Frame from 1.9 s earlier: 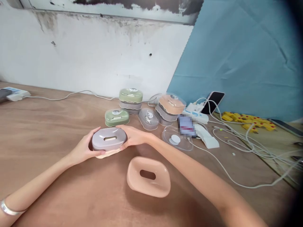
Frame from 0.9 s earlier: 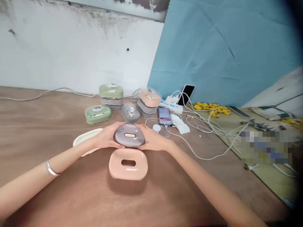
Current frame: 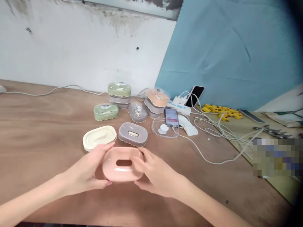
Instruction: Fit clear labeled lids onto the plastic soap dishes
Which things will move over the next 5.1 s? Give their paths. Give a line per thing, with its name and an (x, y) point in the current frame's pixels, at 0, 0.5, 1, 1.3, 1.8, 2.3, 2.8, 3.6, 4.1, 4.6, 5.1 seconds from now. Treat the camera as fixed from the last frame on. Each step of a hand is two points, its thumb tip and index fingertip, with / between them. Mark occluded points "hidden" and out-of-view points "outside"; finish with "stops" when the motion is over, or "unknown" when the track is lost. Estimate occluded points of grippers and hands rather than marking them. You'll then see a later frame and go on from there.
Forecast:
purple soap dish: (133, 134) (133, 134) (133, 134) (133, 134) (133, 134) (133, 134) (133, 134) (133, 134) (136, 136) (139, 134) (139, 134)
pink slotted soap dish tray: (123, 164) (98, 135) (101, 166) (123, 166) (135, 166) (138, 160) stops
cream soap dish base: (99, 137) (99, 146) (101, 166) (125, 165) (135, 164) (138, 159) stops
clear labeled lid: (165, 127) (165, 127) (165, 127) (165, 127) (165, 127) (162, 129) (163, 126) (132, 142) (136, 134) (139, 131) (139, 132)
left hand: (107, 176)/(114, 143) (92, 148)/(89, 132) (90, 180)/(98, 153) (112, 179)/(127, 161) (126, 178)/(141, 167) (124, 152)/(128, 135) (121, 138)/(121, 131) (125, 152)/(125, 127) (128, 145)/(127, 124) (130, 139)/(130, 123) (129, 136)/(129, 122)
right hand: (139, 177)/(132, 161) (112, 140)/(106, 135) (114, 176)/(113, 162) (133, 180)/(128, 167) (155, 168)/(148, 155) (173, 130)/(174, 124) (176, 125)/(176, 127) (143, 150)/(141, 141) (146, 146)/(144, 136) (149, 142)/(149, 134) (148, 143)/(148, 137)

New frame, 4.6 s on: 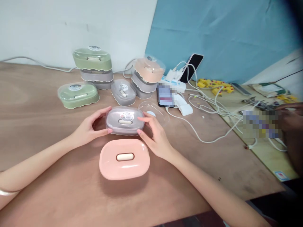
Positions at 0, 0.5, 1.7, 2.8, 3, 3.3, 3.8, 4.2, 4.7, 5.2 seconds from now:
pink slotted soap dish tray: (125, 159) (125, 159) (125, 159) (123, 164) (123, 163) (121, 163) stops
clear labeled lid: (153, 113) (153, 113) (143, 149) (123, 160) (122, 160) (121, 160) (121, 160) (120, 162) (120, 161) (120, 159)
left hand: (113, 130)/(112, 107) (111, 127)/(111, 107) (103, 154)/(108, 120) (109, 190)/(121, 142) (109, 188)/(117, 138) (108, 189)/(117, 140) (108, 188)/(120, 144) (106, 187)/(118, 145) (105, 189)/(115, 142) (103, 184)/(109, 138)
right hand: (139, 130)/(138, 120) (138, 133)/(137, 125) (155, 121)/(145, 125) (132, 191)/(121, 158) (134, 187)/(120, 162) (132, 190)/(119, 162) (128, 190)/(118, 161) (126, 194)/(115, 163) (127, 193)/(119, 158) (130, 192)/(121, 151)

